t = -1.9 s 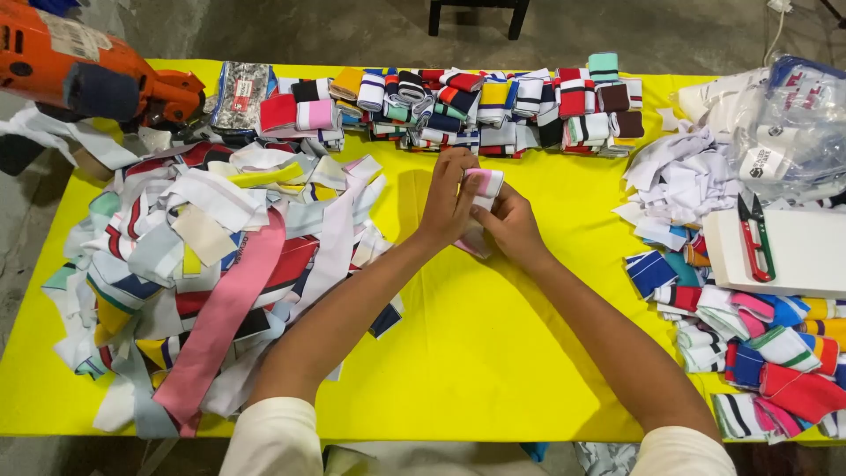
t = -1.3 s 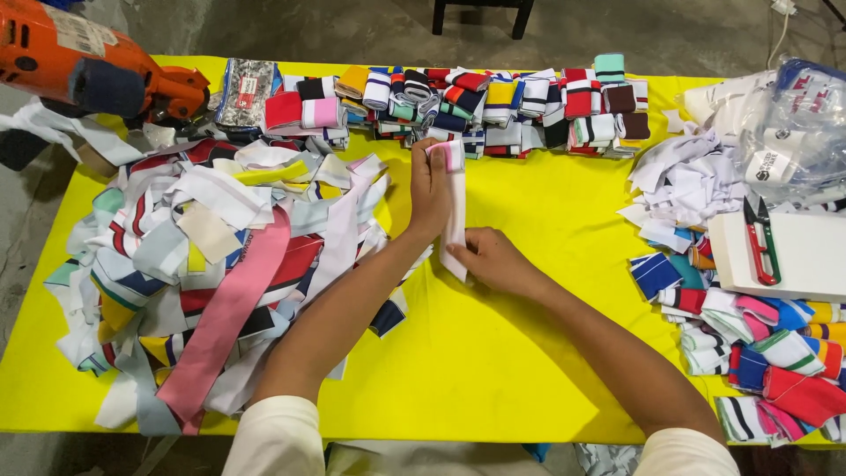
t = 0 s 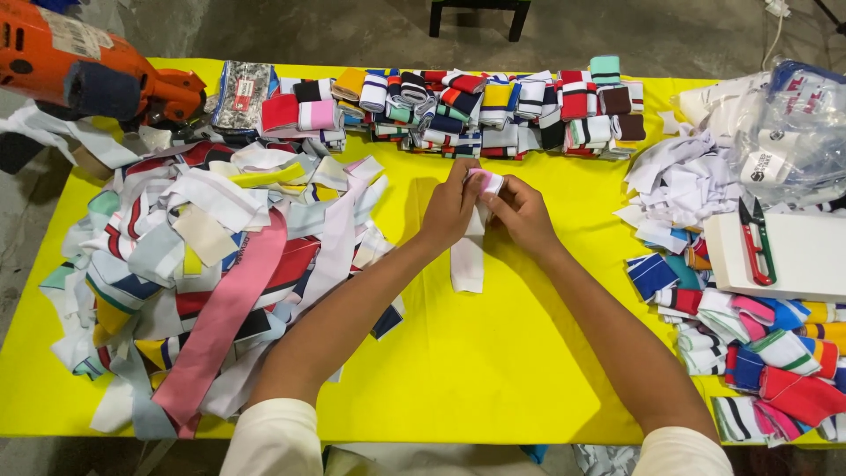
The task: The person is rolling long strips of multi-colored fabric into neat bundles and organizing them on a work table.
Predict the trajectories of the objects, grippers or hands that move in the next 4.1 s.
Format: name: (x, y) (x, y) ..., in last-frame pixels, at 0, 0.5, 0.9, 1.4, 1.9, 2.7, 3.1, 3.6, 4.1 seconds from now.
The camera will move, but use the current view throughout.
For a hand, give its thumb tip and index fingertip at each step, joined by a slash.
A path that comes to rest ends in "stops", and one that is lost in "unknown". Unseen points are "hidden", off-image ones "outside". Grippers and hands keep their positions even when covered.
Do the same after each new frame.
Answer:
pink and white fabric strip: (473, 222) (474, 222) (475, 219) (479, 220) (480, 222) (478, 217) (482, 208) stops
left hand: (481, 177)/(481, 167) (481, 173)/(483, 167) (482, 189)/(485, 171) (481, 193)/(490, 176) (467, 179)/(489, 177) (485, 179)/(488, 175) (482, 182)/(493, 180) (476, 177)/(488, 175) (486, 184)/(496, 181)
right hand: (486, 196)/(482, 192) (494, 188)/(486, 182) (497, 191)/(491, 185) (495, 193)/(492, 179) (500, 188)/(494, 180) (499, 189)/(509, 170) (472, 212)/(504, 157) (470, 215)/(503, 158) (467, 215)/(495, 160)

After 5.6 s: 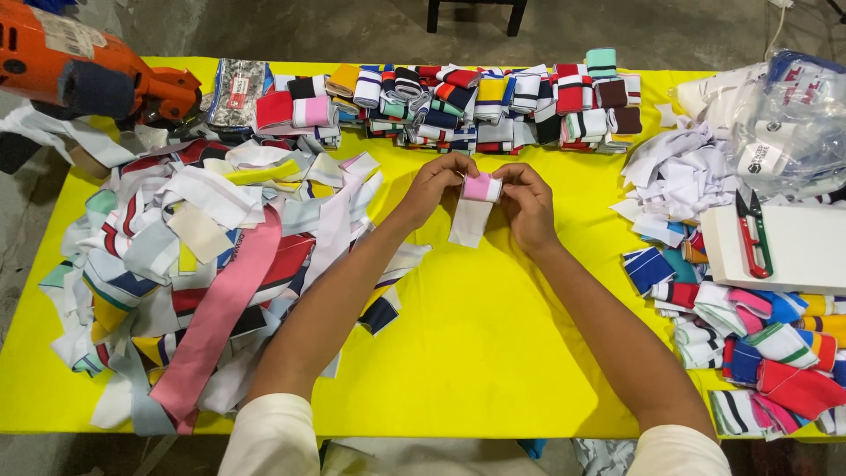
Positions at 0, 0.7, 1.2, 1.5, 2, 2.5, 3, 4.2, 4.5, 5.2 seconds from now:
pink and white fabric strip: (476, 202) (488, 192) (484, 184) (482, 182) (486, 179) (484, 188) (487, 183) (482, 181) (483, 178) (492, 183)
left hand: (457, 176)/(474, 171) (481, 183)/(493, 181) (482, 181)/(483, 173) (474, 178)/(476, 162) (476, 182)/(479, 162) (469, 170)/(479, 156) (482, 187)/(482, 157) (478, 178)/(478, 166) (479, 175)/(481, 163) (491, 194)/(498, 177)
right hand: (504, 183)/(496, 173) (482, 195)/(495, 158) (493, 186)/(493, 177) (490, 184)/(488, 173) (494, 182)/(494, 169) (495, 186)/(495, 169) (488, 186)/(500, 162) (485, 189)/(482, 178) (488, 188)/(486, 172) (501, 177)/(498, 158)

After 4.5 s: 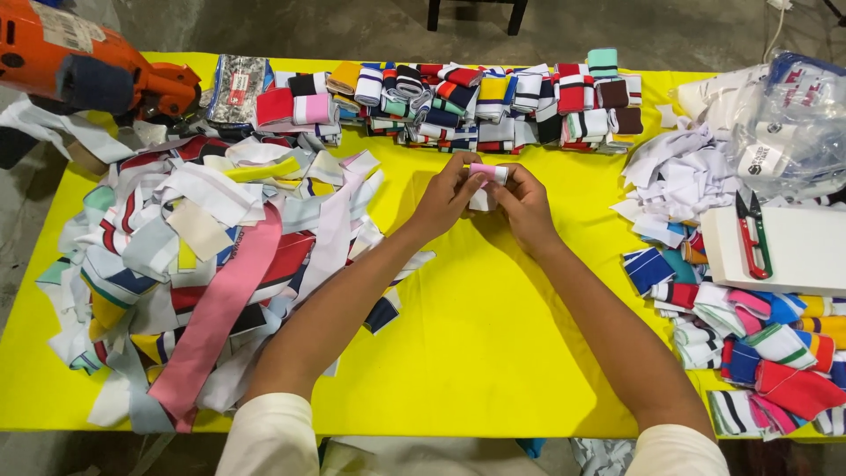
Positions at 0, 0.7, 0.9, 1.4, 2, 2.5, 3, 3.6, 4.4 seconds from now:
pink and white fabric strip: (486, 178) (495, 183) (490, 183) (543, 148) (644, 103) (634, 104) (637, 108) (637, 100) hidden
bunch of white fabric scraps: (675, 178) (675, 178) (675, 178) (675, 178) (675, 178) (675, 178) (675, 178) (673, 161) (694, 163)
left hand: (482, 175)/(484, 163) (494, 194)/(501, 177) (485, 181)/(487, 166) (483, 173)/(487, 172) (492, 189)/(493, 187) (491, 195)/(491, 192) (495, 198)/(494, 194) (497, 200)/(496, 195) (500, 215)/(498, 210)
right hand: (491, 188)/(488, 172) (503, 177)/(501, 158) (498, 180)/(497, 159) (538, 153)/(544, 140) (639, 107)/(651, 89) (645, 115)/(642, 96) (647, 116)/(643, 108) (653, 176)/(656, 166) (621, 200)/(633, 199)

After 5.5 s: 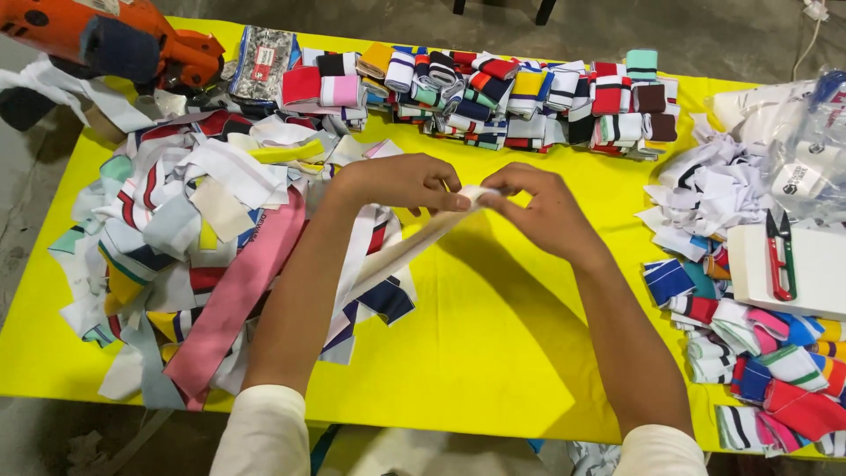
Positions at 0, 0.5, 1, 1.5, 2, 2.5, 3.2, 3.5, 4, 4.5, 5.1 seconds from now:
yellow, purple and white fabric strip: (416, 243) (509, 192) (533, 214) (506, 251) (589, 178) (554, 206) (497, 226) (512, 209) (539, 243) (493, 204) (514, 240)
left hand: (469, 200)/(458, 196) (448, 226)/(452, 209) (446, 234)/(424, 242) (497, 252)/(506, 249) (452, 200)/(451, 210) (434, 155)/(436, 129) (476, 133)/(489, 118) (491, 135)/(502, 145) (534, 333)/(530, 343) (508, 141)/(510, 155) (484, 226)/(500, 206)
right hand: (483, 198)/(475, 192) (642, 120)/(629, 145) (689, 172)/(704, 179) (500, 260)/(492, 240) (681, 151)/(667, 152) (656, 210)/(643, 217) (505, 204)/(482, 198) (541, 172)/(512, 154) (585, 156)/(573, 169) (553, 170)/(480, 216) (527, 213)/(511, 237)

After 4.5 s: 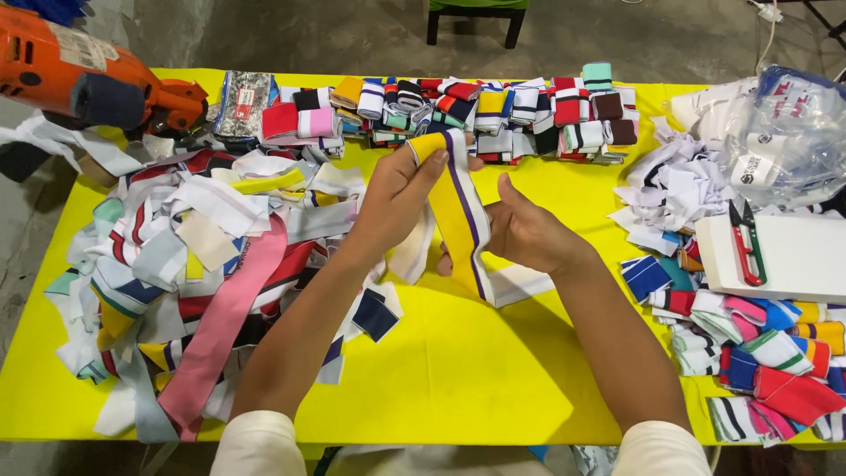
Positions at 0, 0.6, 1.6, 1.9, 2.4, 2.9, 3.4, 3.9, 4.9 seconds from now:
yellow, purple and white fabric strip: (459, 212) (487, 245) (484, 233) (478, 225) (486, 211) (492, 204) (473, 226) (458, 243) (462, 258)
left hand: (457, 150)/(467, 164) (453, 233)/(468, 214) (437, 221)/(459, 204) (436, 225)/(461, 191) (446, 215)/(468, 178) (462, 212)/(463, 213) (473, 215)/(474, 186) (460, 188)/(466, 189) (465, 190)/(445, 151)
right hand: (503, 173)/(443, 222) (490, 217)/(479, 242) (484, 234)/(465, 239) (495, 218)/(475, 220) (501, 215)/(480, 205) (509, 204)/(488, 195) (492, 189)/(479, 180) (472, 187)/(481, 176) (477, 185)/(476, 181)

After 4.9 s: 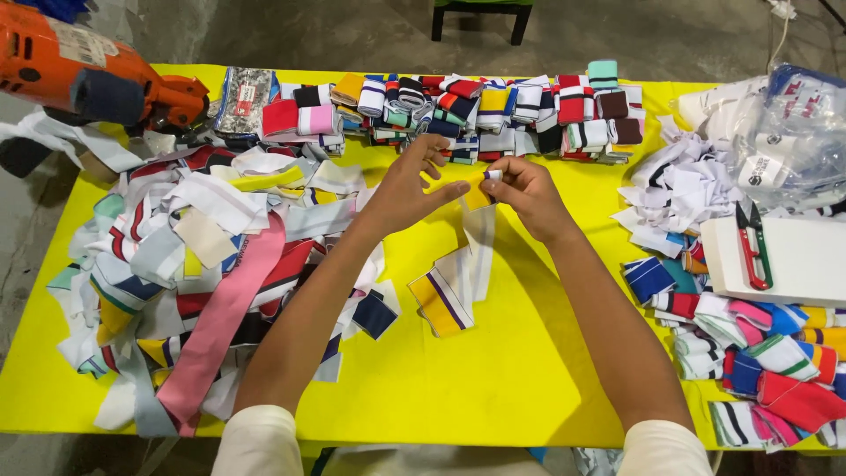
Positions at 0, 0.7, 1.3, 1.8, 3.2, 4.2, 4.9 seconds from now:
left hand: (469, 189)/(449, 149) (460, 183)/(462, 177) (457, 186)/(459, 185) stops
right hand: (481, 184)/(480, 179) (470, 187)/(469, 182) (473, 188)/(469, 183) (469, 189)/(463, 186) (476, 183)/(468, 191) stops

